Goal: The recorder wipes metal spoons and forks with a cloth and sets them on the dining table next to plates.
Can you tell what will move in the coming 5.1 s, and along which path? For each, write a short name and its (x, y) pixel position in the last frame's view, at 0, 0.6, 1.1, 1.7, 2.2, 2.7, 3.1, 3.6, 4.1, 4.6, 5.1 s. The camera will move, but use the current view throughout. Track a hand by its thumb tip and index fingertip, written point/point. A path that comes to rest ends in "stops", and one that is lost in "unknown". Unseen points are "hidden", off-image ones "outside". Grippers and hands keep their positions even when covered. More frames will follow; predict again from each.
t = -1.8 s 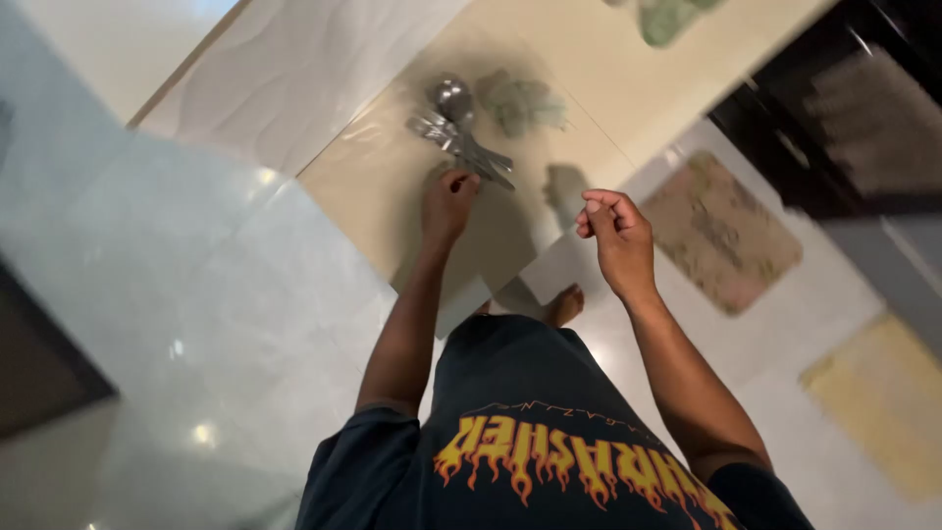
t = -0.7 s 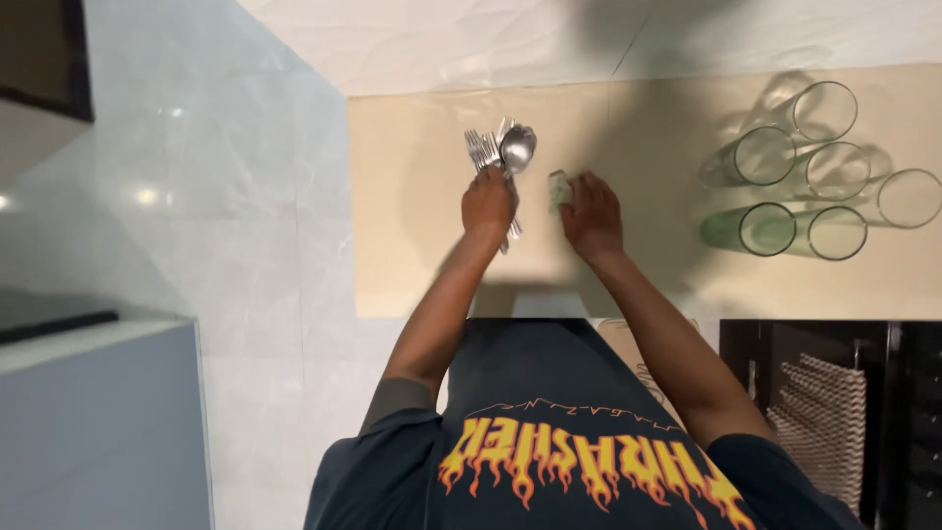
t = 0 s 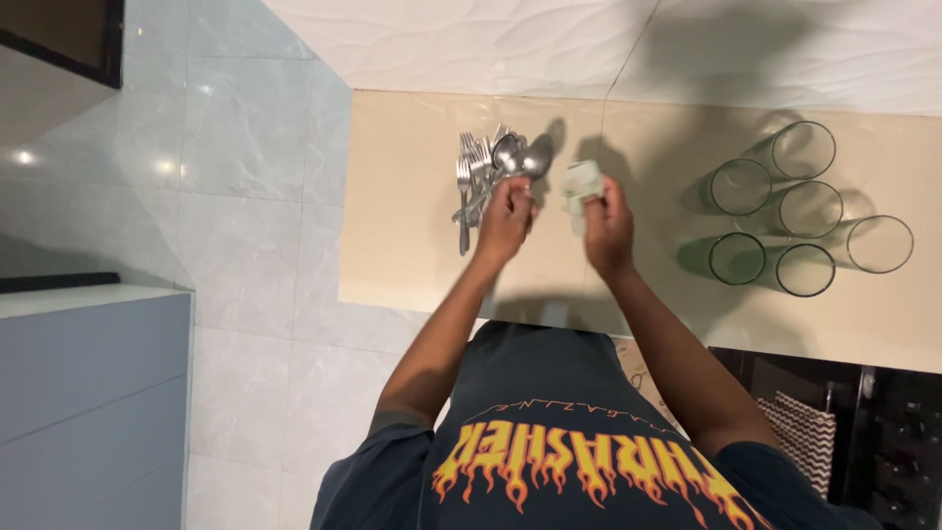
pale green cloth: (583, 191) (553, 173) (537, 159) (579, 137) (495, 158) (507, 138) (576, 89) (537, 124) (518, 136) (524, 159) (531, 139)
metal spoon: (530, 178) (499, 186) (503, 177) (500, 194) (482, 192) (491, 178) (515, 176) (499, 177) (499, 185) (495, 182) (500, 147)
left hand: (527, 194)/(530, 187) (496, 197)/(503, 188) (503, 191)/(514, 191) (485, 203)/(496, 212) (484, 197)/(493, 197) (489, 184)/(506, 189) (493, 199)/(509, 206) (491, 191)/(508, 194) (491, 202)/(507, 204) (481, 200)/(491, 208) (472, 190)/(485, 204)
right hand: (589, 194)/(586, 178) (576, 144)/(544, 131) (536, 143)/(530, 136) (590, 110)/(591, 104) (492, 170)/(510, 164) (529, 135)/(504, 116) (554, 96)/(561, 80) (517, 123)/(525, 92) (508, 136)/(500, 113) (520, 160)/(503, 155) (544, 133)/(533, 108)

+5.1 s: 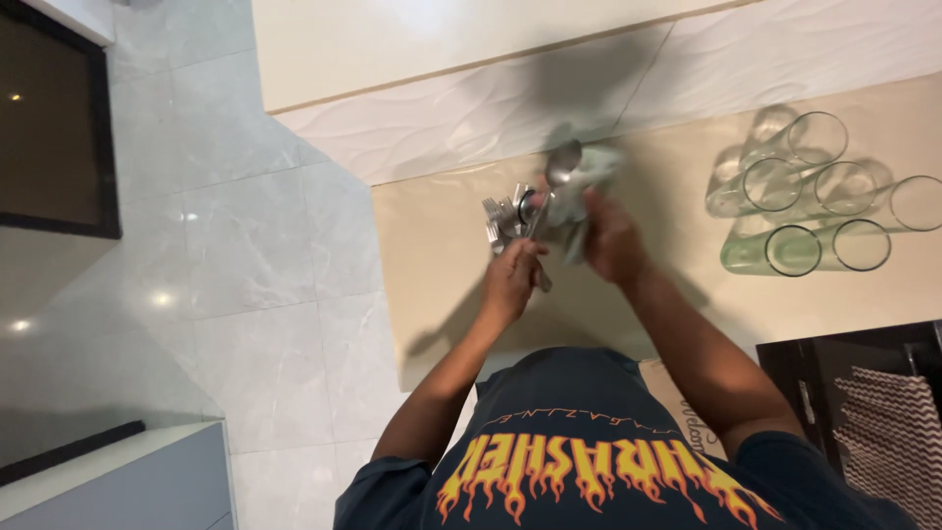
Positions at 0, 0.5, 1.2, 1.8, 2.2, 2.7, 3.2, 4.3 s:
pale green cloth: (584, 184) (548, 182) (545, 202) (553, 229) (579, 189) (596, 162) (599, 195) (595, 191)
metal spoon: (548, 199) (546, 227) (530, 206) (504, 175) (552, 225) (553, 229) (553, 214) (566, 214)
left hand: (531, 245)/(544, 255) (523, 191)/(520, 190) (512, 183)/(513, 184) (509, 193)/(526, 191) (552, 239)/(559, 243) (546, 250)/(556, 258) (549, 237)/(564, 241) (558, 239)/(574, 250)
right hand: (601, 176)/(579, 156) (532, 198)/(534, 211) (530, 212)/(535, 239) (562, 230)/(536, 248) (562, 192)/(552, 183) (577, 171)/(567, 164) (590, 161)/(549, 157) (622, 162)/(575, 163)

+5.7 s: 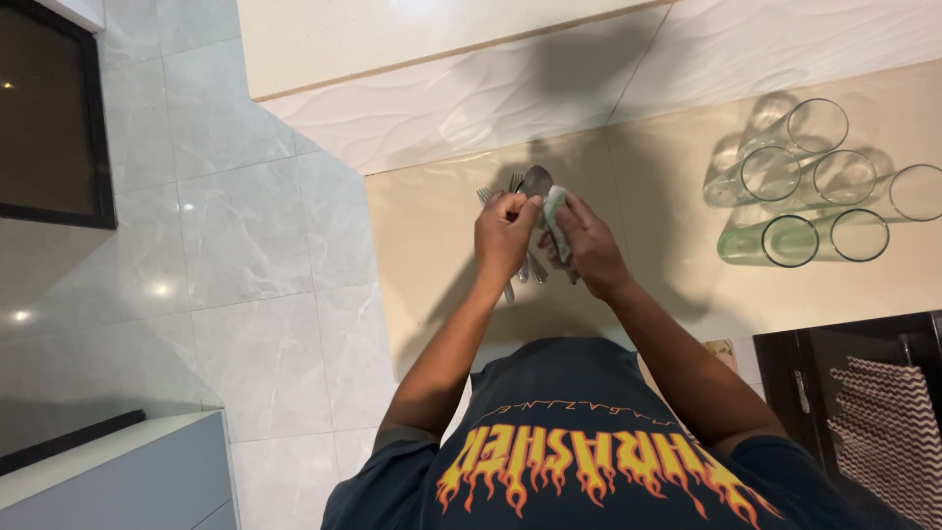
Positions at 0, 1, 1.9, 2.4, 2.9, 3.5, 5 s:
pale green cloth: (556, 218) (577, 239) (574, 235) (574, 235) (574, 235) hidden hidden
metal spoon: (533, 197) (514, 218) (472, 267) (241, 202) (161, 57) outside outside
left hand: (537, 199)/(529, 207) (522, 245)/(523, 240) (466, 292)/(465, 280) (171, 286)/(180, 276) (56, 146)/(74, 140) outside outside
right hand: (571, 205)/(550, 194) (573, 232)/(581, 213) (476, 271)/(474, 267) (256, 214)/(260, 209) (176, 72)/(184, 74) outside outside

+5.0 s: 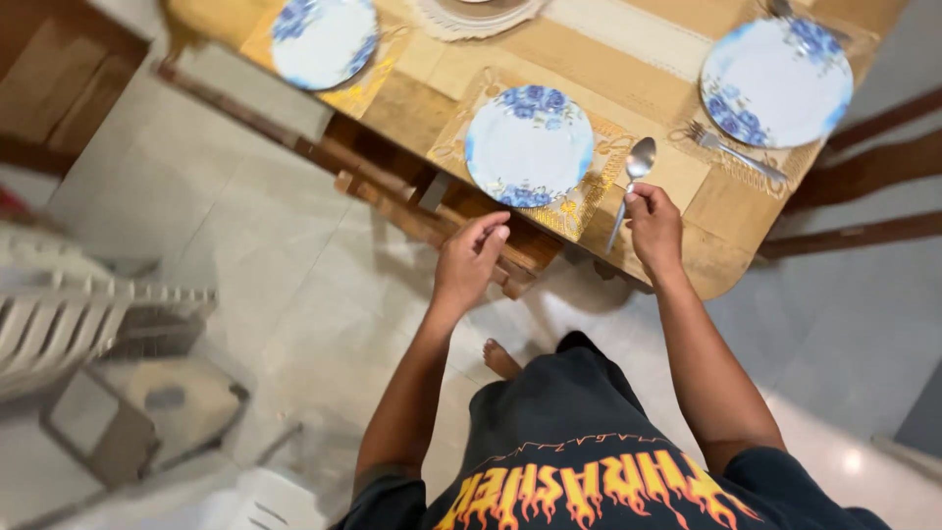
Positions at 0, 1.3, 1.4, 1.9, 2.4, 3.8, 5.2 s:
metal spoon: (630, 187) (599, 159) (602, 160) (607, 159) (605, 170) hidden hidden
left hand: (504, 230)/(504, 214) (490, 108)/(481, 91) (489, 126)/(474, 128) (494, 135)/(482, 141) (551, 107)/(544, 108) outside outside
right hand: (630, 192)/(629, 187) (593, 172)/(602, 175) (596, 171)/(604, 174) (599, 171)/(608, 176) (641, 214)/(649, 221) outside outside

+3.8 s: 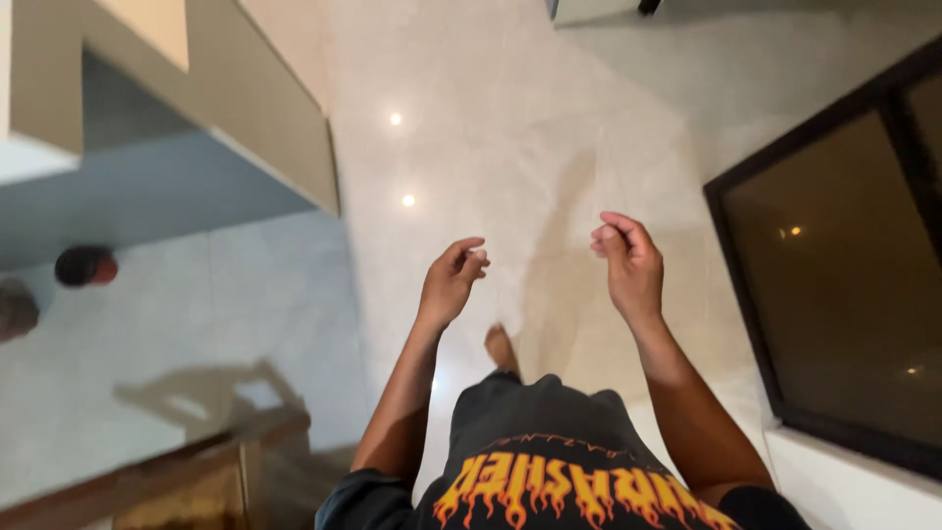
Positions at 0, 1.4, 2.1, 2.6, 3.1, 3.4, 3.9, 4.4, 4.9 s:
pale green cloth: hidden (33, 34) (33, 34) (33, 34) (28, 45) (8, 53) outside outside outside
left hand: (482, 252)/(485, 239) outside outside outside/(85, 7) outside outside outside outside outside
right hand: (607, 227)/(604, 215) outside outside outside outside outside outside outside outside

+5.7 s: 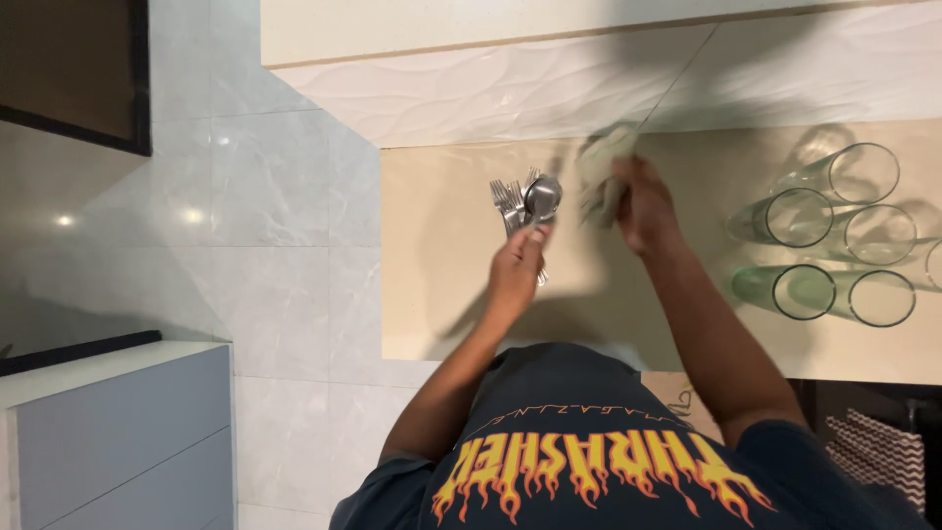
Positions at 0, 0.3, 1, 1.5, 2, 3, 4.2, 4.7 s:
pale green cloth: (603, 171) (573, 211) (574, 219) (576, 208) (587, 203) (613, 190) (613, 200) (627, 179)
metal fork: (543, 209) (548, 187) (506, 171) (580, 195) (575, 219) (597, 213) (591, 229) (587, 232)
left hand: (543, 239)/(554, 237) (564, 217)/(560, 209) (518, 191)/(516, 216) (572, 235)/(581, 245) (570, 233)/(582, 253) (578, 260)/(589, 276) (584, 233)/(599, 252) (573, 256)/(580, 275)
right hand: (626, 156)/(620, 149) (583, 217)/(584, 189) (613, 198)/(617, 214) (575, 214)/(573, 203) (603, 187)/(587, 171) (609, 175)/(589, 179) (628, 178)/(598, 153) (612, 168)/(606, 181)

